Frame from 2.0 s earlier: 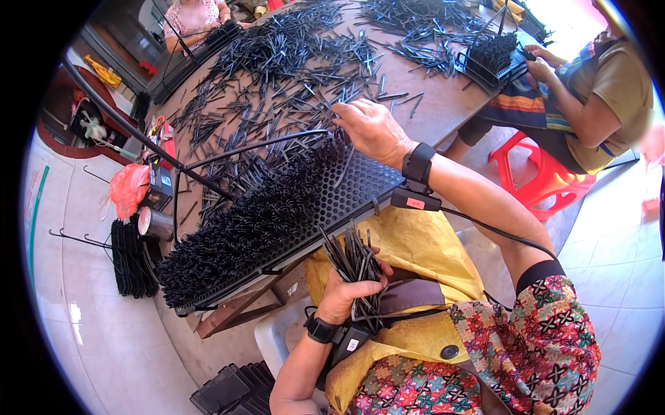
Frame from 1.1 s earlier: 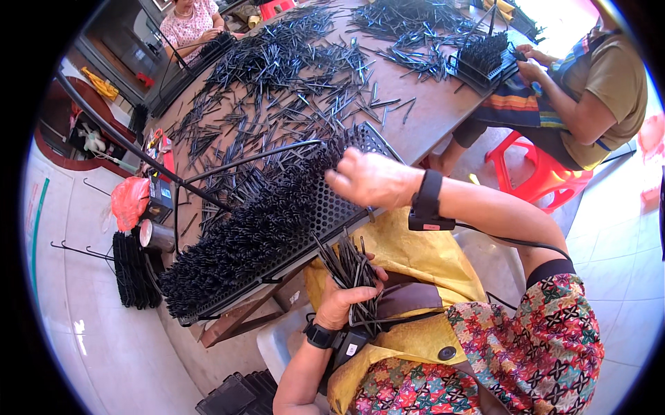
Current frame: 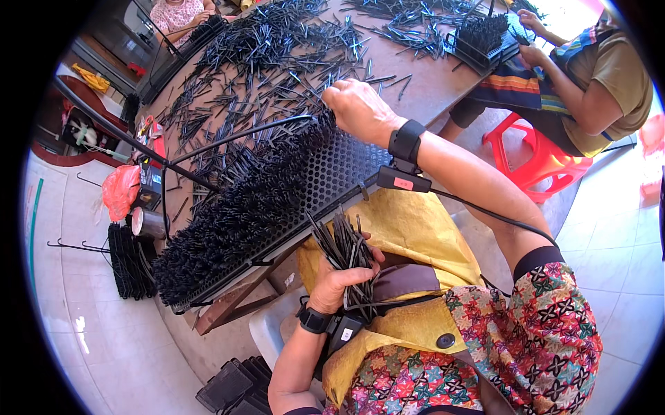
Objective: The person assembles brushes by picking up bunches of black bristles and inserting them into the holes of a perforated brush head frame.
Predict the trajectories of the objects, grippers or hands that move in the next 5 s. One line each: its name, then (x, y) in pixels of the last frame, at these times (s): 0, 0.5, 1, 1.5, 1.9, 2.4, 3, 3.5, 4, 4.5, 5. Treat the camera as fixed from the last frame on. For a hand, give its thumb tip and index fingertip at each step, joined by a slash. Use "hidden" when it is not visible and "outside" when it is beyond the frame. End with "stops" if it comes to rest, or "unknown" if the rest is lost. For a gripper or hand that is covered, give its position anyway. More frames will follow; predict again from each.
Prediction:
single black bristle: hidden hidden hidden hidden hidden (378, 113) (334, 93) hidden hidden hidden hidden
single black bristle: hidden hidden hidden hidden hidden hidden hidden hidden hidden (354, 136) (349, 111)
left hand: (371, 273)/(367, 237) (370, 273)/(367, 236) (364, 277)/(367, 253) (368, 272)/(368, 239) (370, 267)/(368, 234) (368, 273)/(367, 232) (371, 275)/(369, 233) stops
right hand: (336, 107)/(337, 105) (355, 196)/(352, 181) (360, 243)/(354, 237) (361, 244)/(359, 232) (364, 234)/(370, 227) (389, 134)/(395, 130) (343, 98)/(345, 89) (329, 186)/(329, 166) (345, 217)/(342, 209) (358, 112)/(356, 123) (356, 107)/(356, 103)

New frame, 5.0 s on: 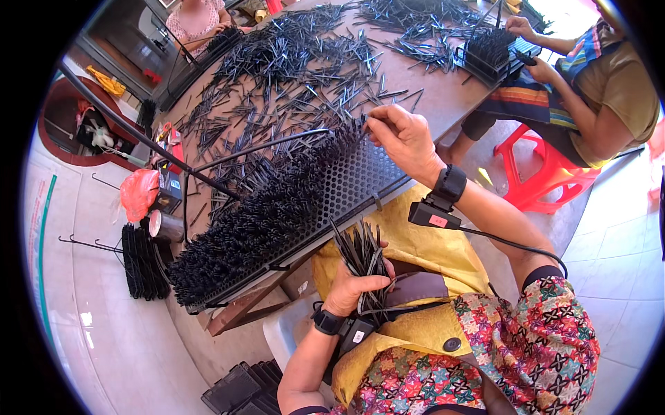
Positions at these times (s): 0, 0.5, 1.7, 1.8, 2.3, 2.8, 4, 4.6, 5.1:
large bundle of black bristles: (366, 266) (367, 265) (365, 264) (364, 265) (364, 263) (368, 265) (352, 259) (351, 258) (323, 243)
single black bristle: (363, 127) (326, 126) hidden hidden hidden hidden hidden hidden hidden
single black bristle: hidden hidden (360, 139) (352, 121) (317, 129) hidden hidden hidden hidden
left hand: (388, 280)/(384, 245) (389, 280)/(385, 244) (387, 281)/(383, 242) (388, 281)/(384, 243) (388, 281)/(384, 243) (391, 282)/(388, 243) (378, 272)/(371, 236) (371, 262)/(360, 231) (350, 244)/(331, 211)
right hand: (369, 122)/(370, 118) (341, 142)/(341, 138) (364, 129)/(368, 130) (357, 129)/(366, 127) (332, 144)/(336, 136) (330, 153)/(332, 148) (370, 200)/(368, 193) (393, 302)/(392, 289) (416, 270)/(388, 252)

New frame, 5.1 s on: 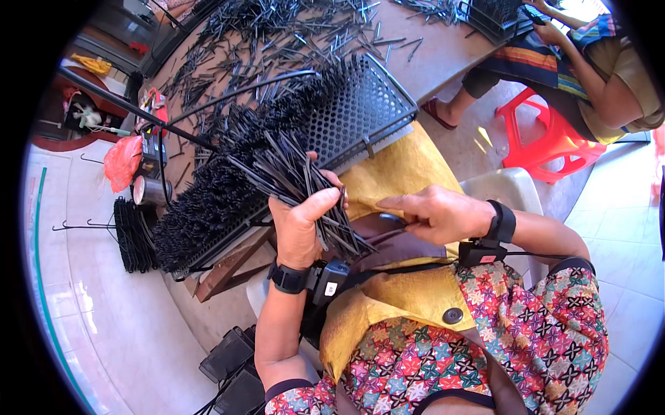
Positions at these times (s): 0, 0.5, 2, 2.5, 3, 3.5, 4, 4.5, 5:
large bundle of black bristles: (306, 193) (338, 212) (323, 191) (325, 173) (319, 170) (311, 160) (310, 173) (303, 198) (305, 219)
left hand: (337, 193)/(316, 157) (368, 218)/(351, 182) (355, 196)/(340, 160) (353, 167)/(333, 138) (339, 159)/(310, 132) (335, 156)/(310, 122) (342, 179)/(321, 138) (338, 206)/(313, 160) (342, 229)/(319, 186)
right hand: (412, 226)/(381, 205) (355, 91)/(364, 79) (322, 120)/(322, 98) (367, 217)/(360, 183) (359, 216)/(364, 216) (343, 214)/(346, 208) (380, 207)/(377, 208) (367, 254)/(360, 249) (380, 223)/(376, 216)

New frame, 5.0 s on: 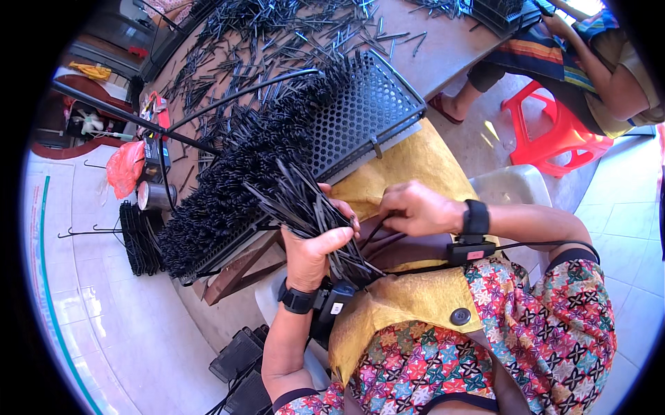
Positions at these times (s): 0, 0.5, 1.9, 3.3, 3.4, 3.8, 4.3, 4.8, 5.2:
large bundle of black bristles: (314, 222) (345, 226) (356, 219) stops
single black bristle: (373, 232) (341, 105) hidden hidden hidden hidden hidden hidden hidden
small bunch of black bristles: hidden hidden (372, 153) (339, 109) (341, 114) (341, 114) (341, 114) hidden hidden
left hand: (351, 232)/(327, 188) (373, 241)/(360, 194) (382, 235)/(378, 190) (376, 233)/(372, 199) stops
right hand: (390, 223)/(386, 217) (353, 85)/(353, 80) (366, 114)/(369, 112) (370, 94)/(356, 74) (365, 72)/(359, 52) (345, 56)/(345, 47) (344, 76)/(336, 68) (367, 130)/(362, 120) (363, 111)/(338, 97)

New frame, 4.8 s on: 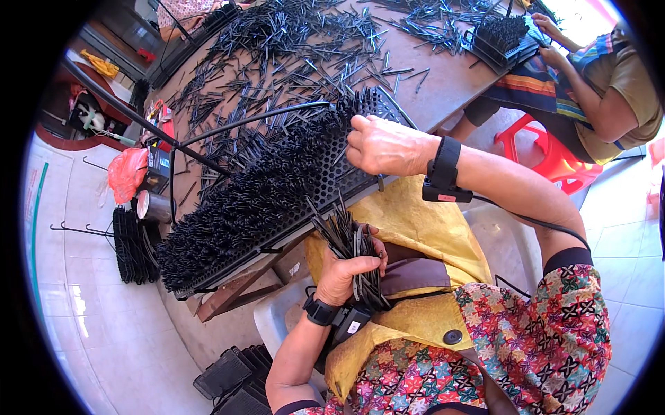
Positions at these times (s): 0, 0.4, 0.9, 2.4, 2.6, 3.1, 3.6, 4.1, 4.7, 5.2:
left hand: (378, 261)/(374, 231) (379, 260)/(374, 230) (383, 261)/(378, 230) (381, 260)/(376, 231) (382, 260)/(376, 230) (380, 260)/(376, 230) (379, 262)/(375, 230) (378, 265)/(373, 231) (390, 273)/(384, 235) (384, 262)/(382, 228)
right hand: (370, 164)/(366, 153) (368, 146)/(347, 132) (341, 123)/(331, 105) (360, 97)/(364, 83) (353, 116)/(350, 108) (366, 142)/(366, 125) (380, 123)/(374, 102) (355, 105)/(351, 89) (347, 206)/(336, 189) (366, 127)/(365, 122)

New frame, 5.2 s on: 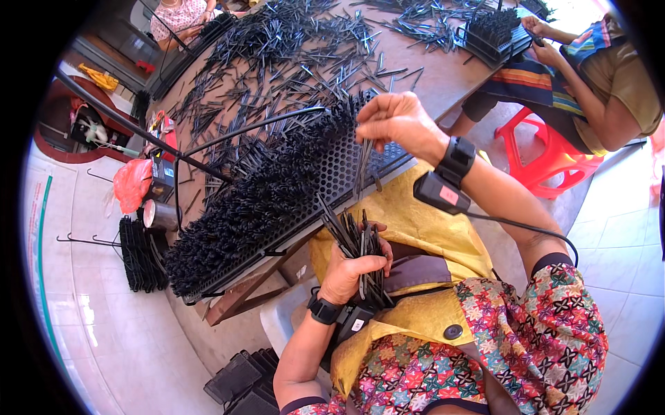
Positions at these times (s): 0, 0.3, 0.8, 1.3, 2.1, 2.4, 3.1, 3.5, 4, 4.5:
small bunch of black bristles: (364, 164) (373, 151) (373, 151) (373, 151) hidden hidden hidden hidden hidden hidden
right hand: (360, 130)/(360, 125) (375, 115)/(374, 96) (365, 163)/(364, 155) (363, 102)/(356, 90) (382, 170)/(354, 146) (393, 192)/(382, 175) (369, 83)/(372, 81) (367, 83)/(374, 80) (364, 80)/(372, 77) (377, 71)/(380, 81)

